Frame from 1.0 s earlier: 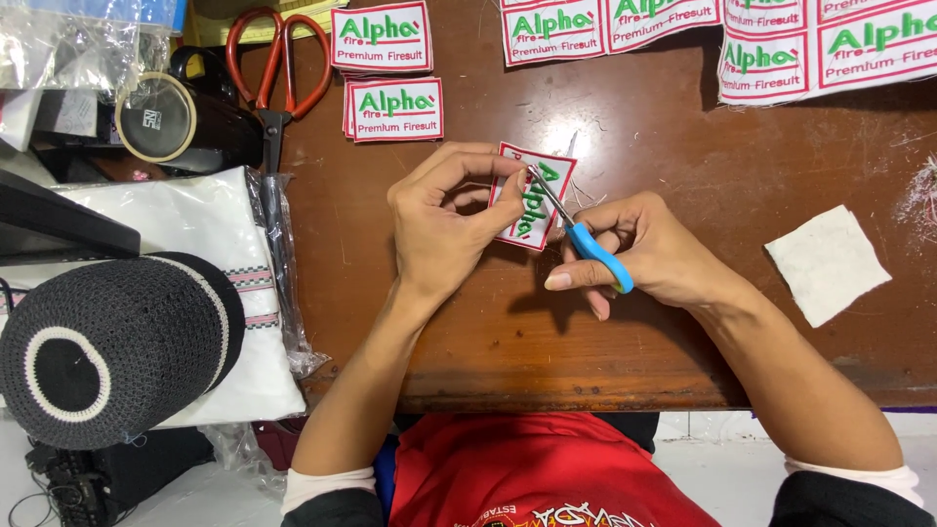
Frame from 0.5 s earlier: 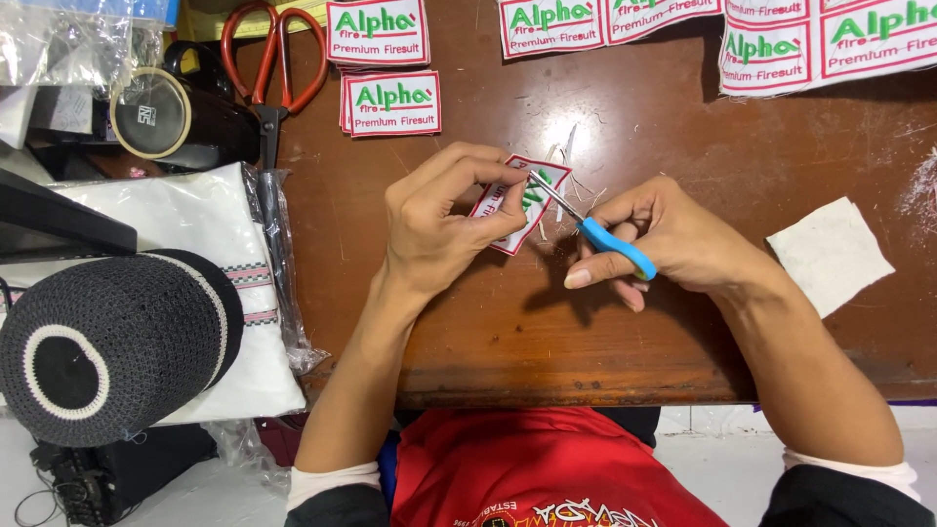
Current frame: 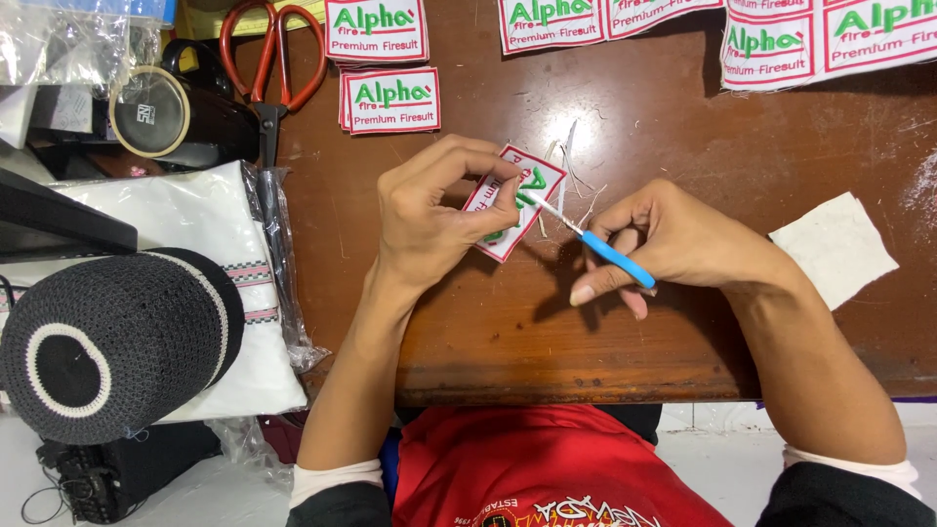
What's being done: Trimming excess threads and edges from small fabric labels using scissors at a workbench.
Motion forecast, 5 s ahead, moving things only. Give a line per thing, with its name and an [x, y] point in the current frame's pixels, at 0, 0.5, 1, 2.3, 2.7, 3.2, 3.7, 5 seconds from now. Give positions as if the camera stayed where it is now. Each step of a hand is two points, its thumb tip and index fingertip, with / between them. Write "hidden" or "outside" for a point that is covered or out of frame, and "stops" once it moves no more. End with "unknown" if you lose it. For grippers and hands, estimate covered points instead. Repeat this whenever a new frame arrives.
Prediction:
blue-handled scissors: [590, 239] [620, 192] [580, 227] [626, 171] [637, 162] [608, 197] [606, 200] [584, 222]
red-bordered Alpha fabric label: [514, 202] [518, 203] [520, 192] [546, 213] [558, 206] [558, 200] [560, 201] [516, 178]
left hand: [519, 177]/[513, 176] [518, 183]/[514, 176] [514, 173]/[511, 159] [543, 193]/[541, 173] [538, 179]/[530, 153] [552, 189]/[554, 177] [549, 191]/[547, 182] [516, 168]/[514, 164]
right hand: [576, 308]/[591, 291] [579, 255]/[600, 240] [558, 283]/[571, 278] [573, 208]/[581, 198] [578, 194]/[589, 188] [569, 211]/[585, 206] [568, 210]/[583, 208] [566, 281]/[576, 274]

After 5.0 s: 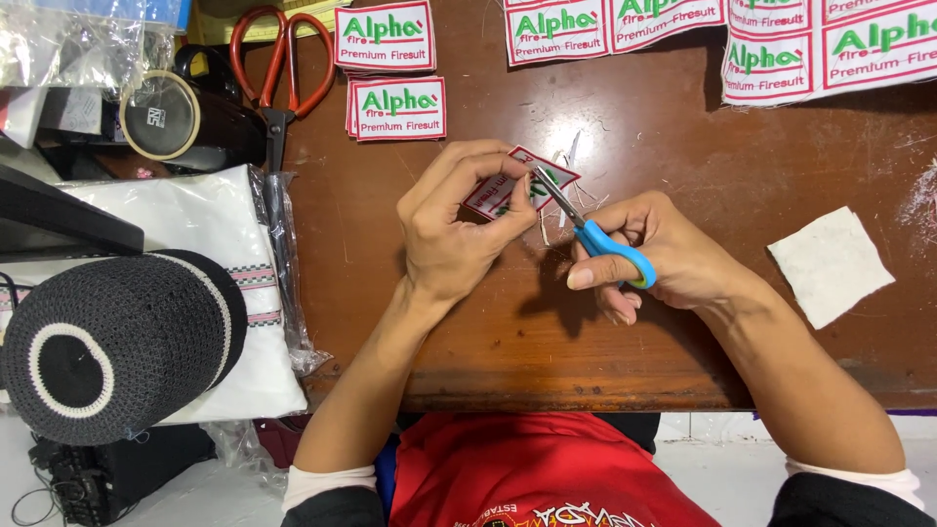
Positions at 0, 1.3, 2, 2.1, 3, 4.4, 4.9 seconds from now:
blue-handled scissors: [589, 231] [595, 233] [595, 232] [595, 233] [630, 193] [640, 175] [642, 172]
red-bordered Alpha fabric label: [523, 187] [534, 191] [531, 194] [529, 196] [537, 197] [542, 203] [548, 199]
left hand: [523, 177]/[521, 174] [525, 175]/[521, 166] [526, 181]/[523, 176] [523, 184]/[520, 176] [524, 183]/[519, 173] [575, 221]/[569, 182] [574, 210]/[574, 186]
right hand: [569, 289]/[579, 282] [572, 290]/[584, 280] [573, 289]/[586, 281] [575, 290]/[589, 285] [585, 242]/[597, 219] [586, 207]/[590, 191] [593, 209]/[590, 198]

